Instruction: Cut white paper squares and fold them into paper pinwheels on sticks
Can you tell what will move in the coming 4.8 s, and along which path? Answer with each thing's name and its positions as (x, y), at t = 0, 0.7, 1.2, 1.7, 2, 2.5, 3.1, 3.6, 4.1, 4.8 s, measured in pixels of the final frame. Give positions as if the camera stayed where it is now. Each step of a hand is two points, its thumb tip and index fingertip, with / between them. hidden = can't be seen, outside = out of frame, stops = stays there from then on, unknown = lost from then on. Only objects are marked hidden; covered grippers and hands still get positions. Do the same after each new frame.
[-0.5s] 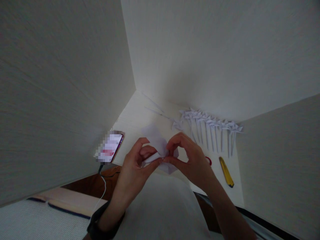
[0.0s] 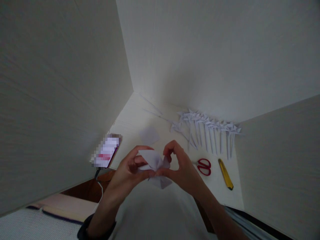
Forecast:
white paper pinwheel head: (157, 165) (144, 147) (133, 138) (123, 142) (116, 145) (112, 140) (122, 122) (124, 131) (129, 134) (132, 135)
left hand: (157, 172)/(152, 152) (144, 148)/(137, 144) (134, 140)/(131, 137) unknown
right hand: (155, 171)/(165, 158) (190, 135)/(191, 132) (164, 144)/(166, 140) (171, 143)/(175, 134) (136, 135)/(137, 129) (114, 120)/(113, 117) (128, 127)/(126, 127) (132, 131)/(128, 133) (137, 137)/(132, 139) (142, 135)/(135, 135)

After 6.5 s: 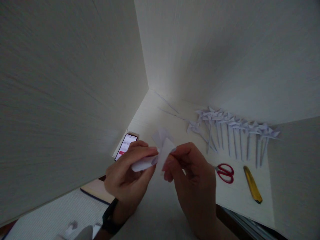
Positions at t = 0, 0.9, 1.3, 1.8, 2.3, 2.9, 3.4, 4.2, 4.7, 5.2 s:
white paper pinwheel head: (160, 157) (164, 152) (169, 151) (177, 139) (204, 142) (214, 138) (203, 132) (199, 142) stops
white paper stick: (173, 114) (173, 114) (173, 114) (173, 114) (179, 115) (177, 115) (180, 123) (159, 141) stops
left hand: (157, 156)/(154, 150) (160, 154)/(163, 153) (158, 150)/(167, 149) (175, 155)/(160, 122) (180, 117)/(180, 112) (183, 116)/(183, 112) (180, 125)/(186, 123) (179, 138)/(189, 136) (173, 137)/(181, 135) (176, 138)/(185, 138)
right hand: (166, 156)/(167, 161) (168, 159)/(171, 155) (169, 156)/(167, 150) (176, 138)/(179, 142) (204, 142)/(205, 145) (212, 139)/(213, 142) (205, 134)/(210, 134) (199, 142)/(204, 146) (198, 145)/(204, 148) (197, 146)/(203, 149)

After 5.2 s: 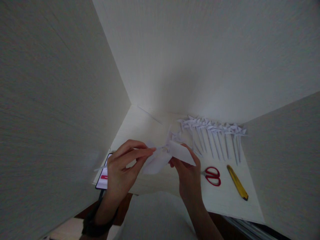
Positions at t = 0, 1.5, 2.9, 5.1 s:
white paper pinwheel head: (169, 153) (166, 154) (164, 150) (191, 133)
white paper stick: (133, 159) (150, 155) hidden (188, 154)
left hand: (149, 152)/(155, 152) (156, 151)/(157, 148) (157, 155)/(161, 148) (193, 126)/(192, 126)
right hand: (168, 157)/(173, 159) (167, 157)/(173, 163) (169, 153)/(173, 155) (192, 132)/(193, 131)

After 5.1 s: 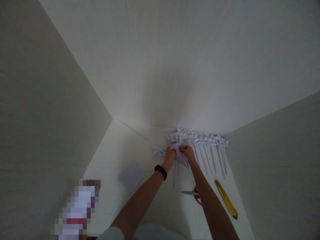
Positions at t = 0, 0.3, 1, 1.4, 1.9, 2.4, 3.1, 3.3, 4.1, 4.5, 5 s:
white paper pinwheel head: (178, 148) (177, 146) (174, 142) stops
white paper stick: (175, 173) (173, 173) (167, 173) stops
white paper stick: (134, 131) (134, 131) (131, 129) (130, 144) (107, 163) stops
white paper square: (133, 175) (133, 175) (130, 179) (118, 173) (89, 191) (88, 199) (117, 185) (116, 187) (116, 188) (122, 210) (115, 219)
right hand: (179, 147)/(180, 145) (181, 146)/(183, 145) (132, 138)/(135, 133) (133, 153)/(135, 148) (101, 179)/(89, 177) (110, 198)/(80, 206) (114, 195)/(117, 191) (114, 196)/(117, 192) (112, 203)/(117, 191) (113, 198)/(116, 204) (114, 185)/(107, 195)

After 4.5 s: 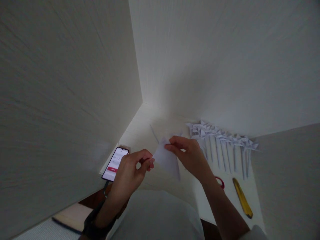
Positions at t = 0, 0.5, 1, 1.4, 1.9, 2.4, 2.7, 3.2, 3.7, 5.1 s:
white paper square: (167, 159) (162, 163) (157, 152) (167, 163) (170, 169) (172, 176) (172, 170) (169, 175) (161, 162) (157, 154)
left hand: (152, 157)/(151, 166) (146, 160)/(145, 169) (147, 156)/(144, 166) (155, 159)/(155, 164) (159, 157)/(159, 154) (162, 171)/(162, 170) (165, 170)/(166, 160) (169, 172)/(169, 175) (156, 161)/(157, 160) (156, 150)/(159, 150)
right hand: (165, 146)/(167, 151) (168, 137)/(161, 144) (165, 162)/(163, 173) (171, 157)/(168, 164) (178, 162)/(164, 158) (181, 173)/(165, 180) (177, 162)/(171, 161) (171, 169)/(172, 177) (168, 162)/(166, 164) (163, 151)/(161, 154)

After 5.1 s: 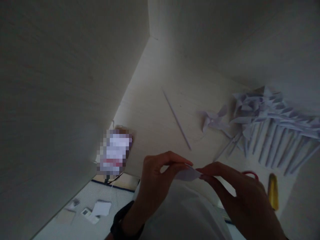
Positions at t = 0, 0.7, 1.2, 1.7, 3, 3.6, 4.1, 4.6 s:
white paper square: (189, 174) (221, 225) outside hidden hidden hidden hidden hidden
red-handled scissors: (249, 178) (249, 178) (249, 178) (249, 178) (249, 178) (174, 157) (198, 149) (202, 161)
left hand: (185, 160)/(193, 167) (206, 206)/(208, 214) outside unknown
right hand: (204, 171)/(198, 174) (217, 199)/(227, 224) outside unknown

